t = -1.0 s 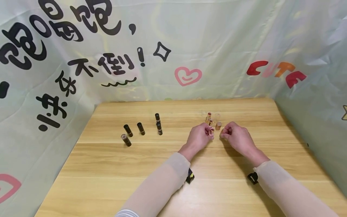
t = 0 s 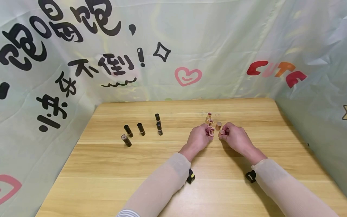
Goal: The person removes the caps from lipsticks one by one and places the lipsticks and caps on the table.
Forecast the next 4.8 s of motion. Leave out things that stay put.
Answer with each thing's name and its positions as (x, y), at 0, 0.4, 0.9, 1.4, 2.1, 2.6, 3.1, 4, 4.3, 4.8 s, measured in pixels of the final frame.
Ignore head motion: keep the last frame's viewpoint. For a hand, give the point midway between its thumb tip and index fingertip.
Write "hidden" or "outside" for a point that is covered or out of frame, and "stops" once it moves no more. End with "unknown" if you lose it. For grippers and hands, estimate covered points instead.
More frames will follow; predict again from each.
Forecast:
left hand: (215, 136) (215, 136) (215, 136) (211, 136) (194, 137) (169, 131) (162, 131) stops
right hand: (225, 135) (225, 135) (225, 135) (224, 134) (224, 120) (208, 121) (194, 127) (185, 130) stops

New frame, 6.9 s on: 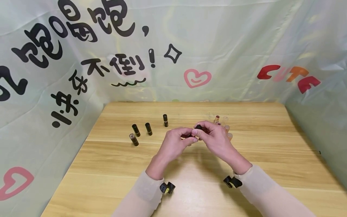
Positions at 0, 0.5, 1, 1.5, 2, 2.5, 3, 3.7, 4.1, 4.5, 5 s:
black lipstick with rose gold inner tube: (190, 135) (190, 135) (189, 136) (193, 134) (191, 131) (188, 129) (192, 133) (210, 141) (218, 143) (220, 145) (221, 146)
black lipstick cap: (198, 128) (199, 128) (199, 128) (200, 125) (200, 124) (207, 119) (211, 124) (231, 136) (235, 141) (233, 144) (233, 145)
left hand: (200, 137) (201, 137) (201, 137) (201, 133) (200, 134) (197, 130) (201, 134) (216, 144) (223, 147) (225, 149) (226, 150)
right hand: (196, 131) (196, 132) (196, 131) (198, 127) (198, 126) (204, 121) (212, 123) (232, 137) (238, 142) (236, 147) (237, 148)

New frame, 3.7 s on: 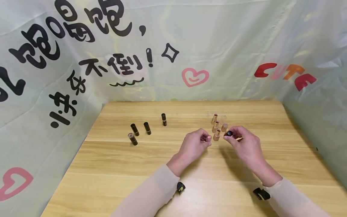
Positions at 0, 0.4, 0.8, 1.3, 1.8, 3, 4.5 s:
black lipstick with rose gold inner tube: (208, 139) (216, 141) (218, 143) stops
black lipstick cap: (229, 134) (233, 139) (231, 142) (231, 143) stops
left hand: (214, 142) (221, 145) (223, 147) (224, 148) (224, 150) (220, 151) (174, 125)
right hand: (230, 135) (235, 140) (234, 145) (234, 146) (234, 147) (233, 145) (189, 121)

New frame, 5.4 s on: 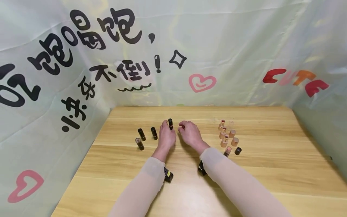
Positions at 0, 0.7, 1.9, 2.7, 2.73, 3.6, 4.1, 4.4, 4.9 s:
black lipstick with pink tip: (171, 127) (171, 126) (184, 130) (188, 132) (188, 132) (187, 133) (189, 132) (181, 128) (181, 123)
black lipstick cap: (170, 122) (170, 121) (187, 124) (193, 126) (193, 126) (193, 125) (201, 117) (199, 117) (195, 121)
left hand: (173, 125) (175, 126) (189, 130) (194, 134) (194, 134) (195, 136) (197, 135) (188, 130) (187, 124)
right hand: (181, 127) (179, 124) (186, 127) (193, 129) (193, 129) (193, 126) (201, 117) (199, 117) (198, 121)

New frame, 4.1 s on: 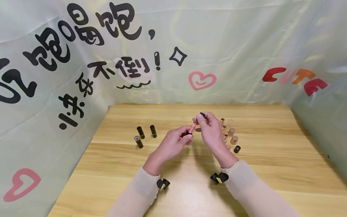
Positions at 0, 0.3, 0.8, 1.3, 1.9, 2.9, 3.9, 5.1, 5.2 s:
black lipstick with pink tip: (189, 131) (181, 126) (181, 122) (183, 122) stops
black lipstick cap: (202, 115) (200, 115) (194, 120) (198, 122) (196, 123) stops
left hand: (197, 133) (188, 128) (186, 122) (188, 123) (188, 124) (189, 124) (188, 124) (172, 124) (168, 124)
right hand: (201, 116) (199, 115) (197, 119) (201, 121) (199, 123) (198, 124) (198, 124) (195, 123) (194, 124)

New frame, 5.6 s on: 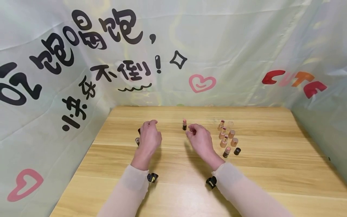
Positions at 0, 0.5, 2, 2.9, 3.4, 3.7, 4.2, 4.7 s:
black lipstick with gold band: hidden (154, 129) (178, 133) (187, 134) (191, 133) stops
left hand: (159, 127) (155, 128) (182, 135) (192, 138) (194, 140) (194, 140) (194, 140) (196, 136)

